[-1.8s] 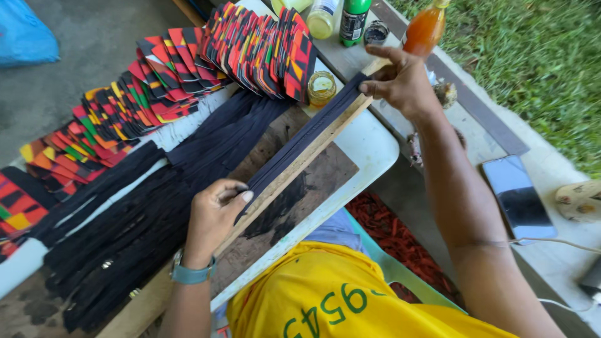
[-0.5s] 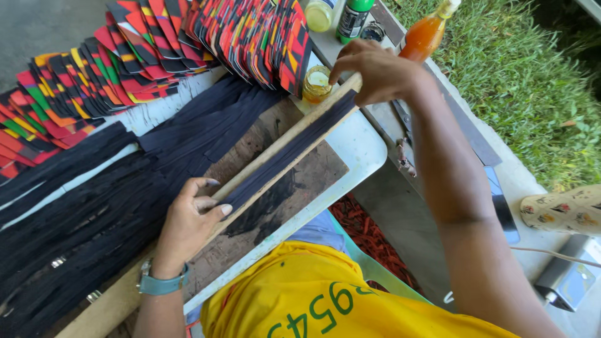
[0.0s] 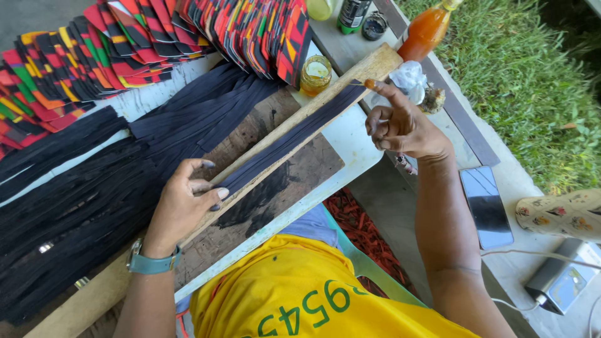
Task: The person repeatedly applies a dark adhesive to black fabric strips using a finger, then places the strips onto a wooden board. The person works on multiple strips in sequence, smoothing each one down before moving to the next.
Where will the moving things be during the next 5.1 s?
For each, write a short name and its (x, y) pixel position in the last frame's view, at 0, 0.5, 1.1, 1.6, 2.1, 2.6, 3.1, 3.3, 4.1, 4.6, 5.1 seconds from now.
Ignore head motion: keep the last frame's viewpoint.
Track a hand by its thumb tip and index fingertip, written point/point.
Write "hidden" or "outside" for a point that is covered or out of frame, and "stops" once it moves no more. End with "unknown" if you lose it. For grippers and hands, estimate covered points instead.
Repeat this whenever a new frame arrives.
left hand: (224, 192)/(211, 166) (222, 192)/(206, 164) (223, 189)/(205, 163) (224, 192)/(206, 165) (227, 195)/(209, 166) (226, 196)/(206, 168) (225, 190)/(206, 162) (227, 194)/(209, 166) (220, 192)/(203, 168) stops
right hand: (378, 148)/(368, 85) (356, 104)/(329, 81) (372, 148)/(361, 98) (359, 165)/(337, 123) (347, 161)/(341, 104) (336, 178)/(319, 130) (329, 90)/(324, 75) (327, 95)/(318, 74) (371, 146)/(353, 81) (332, 191)/(307, 142) (308, 196)/(290, 140)

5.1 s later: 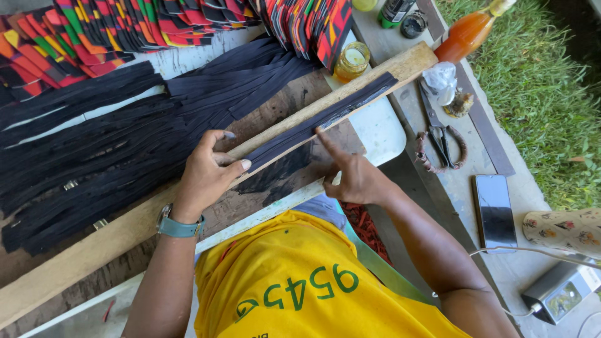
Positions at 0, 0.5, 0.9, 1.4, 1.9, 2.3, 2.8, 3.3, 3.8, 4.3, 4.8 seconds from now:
black fabric strip: (317, 121) (316, 120) (314, 121) (307, 124) (314, 120) (313, 120) (311, 121) (314, 119) (309, 116) (307, 119) (305, 124)
left hand: (249, 163)/(232, 134) (248, 160)/(230, 132) (248, 160)/(228, 131) (246, 159)/(226, 131) (248, 160)/(228, 130) (246, 159)/(227, 130) (246, 159)/(227, 131) (245, 158)/(227, 129) (241, 157)/(220, 128) stops
right hand: (333, 180)/(325, 121) (319, 179)/(305, 148) (365, 76)/(364, 60) (358, 77)/(364, 52) (297, 196)/(296, 136) (296, 200)/(300, 143) (330, 119)/(326, 88) (371, 82)/(346, 62) (329, 190)/(313, 128) (294, 200)/(280, 147) (355, 76)/(355, 61)

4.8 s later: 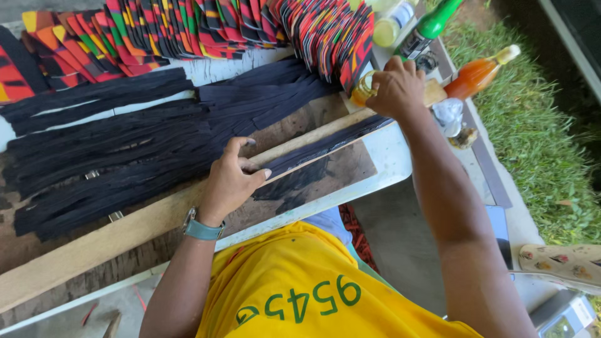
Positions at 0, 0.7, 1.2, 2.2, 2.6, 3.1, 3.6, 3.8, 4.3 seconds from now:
right hand: (374, 105)/(376, 92) (330, 210)/(342, 146) (302, 216)/(308, 154) (378, 116)/(380, 81) (391, 109)/(366, 89) (373, 181)/(362, 124) (316, 211)/(302, 157) (311, 209)/(300, 157) (298, 193)/(280, 167)

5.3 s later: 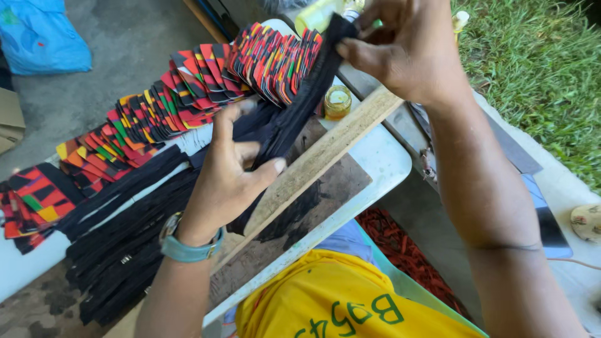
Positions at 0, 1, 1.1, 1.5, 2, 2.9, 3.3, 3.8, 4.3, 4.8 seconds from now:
black fabric strip: (299, 111) (307, 158) (303, 159) (308, 152) (308, 154) stops
left hand: (279, 163)/(248, 107) (256, 200)/(237, 174) (255, 200)/(236, 174) (257, 198)/(240, 172) (258, 197)/(240, 171) (257, 199)/(238, 173) (259, 200)/(240, 174) (254, 200)/(235, 175) stops
right hand: (344, 45)/(363, 15) (356, 112)/(335, 106) (354, 114)/(339, 108) (372, 106)/(343, 84) (381, 132)/(368, 78) (384, 166)/(372, 116) (366, 127)/(347, 76) (379, 135)/(356, 86) (377, 163)/(369, 115) (361, 181)/(347, 131)

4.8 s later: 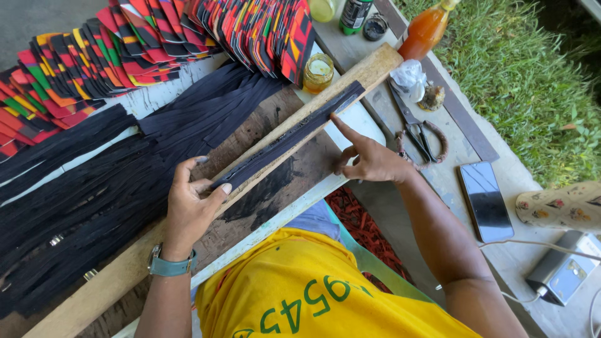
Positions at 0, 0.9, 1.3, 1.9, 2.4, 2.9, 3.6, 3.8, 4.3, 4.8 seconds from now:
black fabric strip: (288, 138) (287, 141) (280, 149) (280, 147) (287, 141) (284, 141) (286, 139) (288, 142) (285, 143) (281, 141)
left hand: (226, 186)/(205, 158) (229, 186)/(205, 157) (222, 193)/(200, 164) (225, 197)/(199, 166) (224, 193)/(200, 166) (223, 192)/(199, 166) (223, 187)/(201, 161) (226, 188)/(203, 163) (222, 190)/(197, 166) (221, 191)/(194, 165)
right hand: (347, 167)/(335, 111) (324, 136)/(319, 107) (330, 92)/(325, 80) (323, 82)/(318, 71) (314, 185)/(314, 125) (306, 193)/(303, 137) (341, 88)/(313, 74) (346, 93)/(317, 74) (316, 194)/(302, 137) (284, 206)/(274, 148)

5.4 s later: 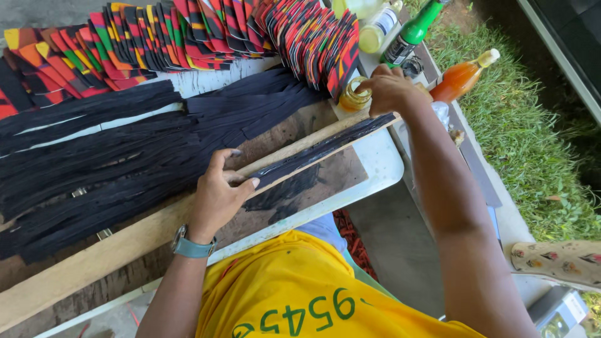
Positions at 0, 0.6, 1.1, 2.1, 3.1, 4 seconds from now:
right hand: (378, 118)/(355, 91) (362, 179)/(346, 124) (314, 210)/(310, 156) (293, 214)/(283, 174) (346, 178)/(340, 146) (336, 193)/(328, 144)

